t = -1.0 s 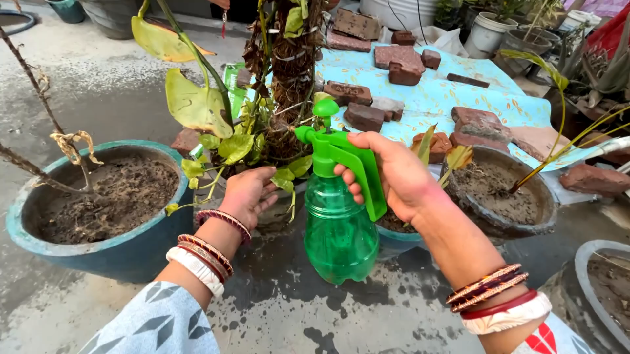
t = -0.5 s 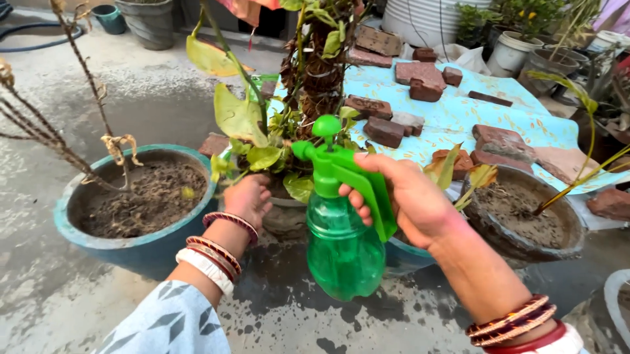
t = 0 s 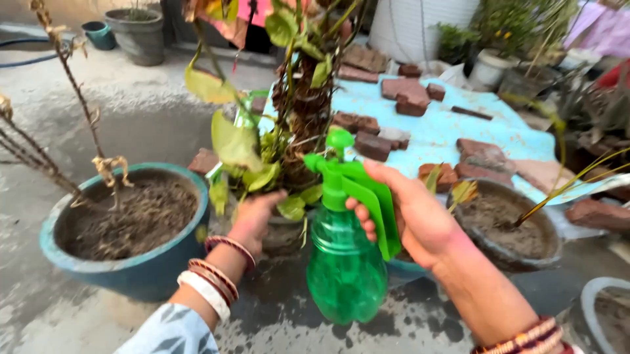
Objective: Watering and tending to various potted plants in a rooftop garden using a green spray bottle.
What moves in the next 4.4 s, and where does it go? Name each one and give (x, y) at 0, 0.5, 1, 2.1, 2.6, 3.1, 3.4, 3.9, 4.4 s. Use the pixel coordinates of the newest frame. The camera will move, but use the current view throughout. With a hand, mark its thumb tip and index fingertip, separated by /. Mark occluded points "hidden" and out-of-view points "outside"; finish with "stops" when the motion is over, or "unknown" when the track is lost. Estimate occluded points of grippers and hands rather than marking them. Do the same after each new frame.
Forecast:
green spray bottle: (345, 238) (348, 254) (358, 234) (339, 275) (319, 288) (350, 258) (353, 250) (358, 234) (327, 230)
left hand: (282, 192)/(276, 196) (295, 214)/(293, 213) (288, 209)/(285, 206) (296, 202)/(293, 204) (277, 202)/(278, 202) (282, 200)/(282, 201) (282, 201)/(282, 202) (282, 192)/(282, 194) (278, 195)/(279, 196)
right hand: (373, 165)/(351, 191) (365, 236)/(357, 257) (382, 220)/(373, 235) (364, 226)/(347, 253) (342, 241)/(328, 266) (381, 215)/(360, 229) (386, 208)/(366, 225) (380, 201)/(365, 223) (357, 218)/(346, 237)

